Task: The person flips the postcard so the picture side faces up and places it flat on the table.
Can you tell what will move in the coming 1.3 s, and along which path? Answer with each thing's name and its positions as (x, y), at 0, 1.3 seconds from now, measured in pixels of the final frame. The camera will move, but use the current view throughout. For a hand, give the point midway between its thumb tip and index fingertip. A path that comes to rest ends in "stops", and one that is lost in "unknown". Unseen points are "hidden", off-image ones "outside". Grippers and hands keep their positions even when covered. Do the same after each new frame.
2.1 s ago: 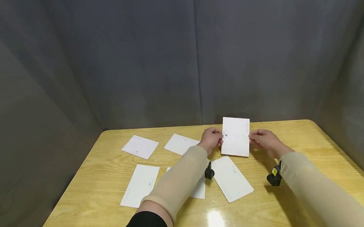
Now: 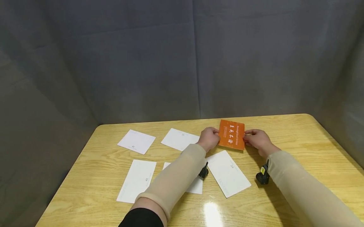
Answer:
left hand: (218, 133) (199, 129)
right hand: (241, 134) (232, 130)

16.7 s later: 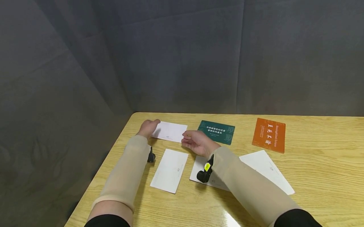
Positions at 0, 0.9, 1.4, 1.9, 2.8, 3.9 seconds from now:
left hand: (160, 121) (164, 122) (159, 126) (156, 130) (161, 128) (161, 124)
right hand: (184, 133) (191, 129) (189, 132) (189, 133) (190, 134) (191, 132)

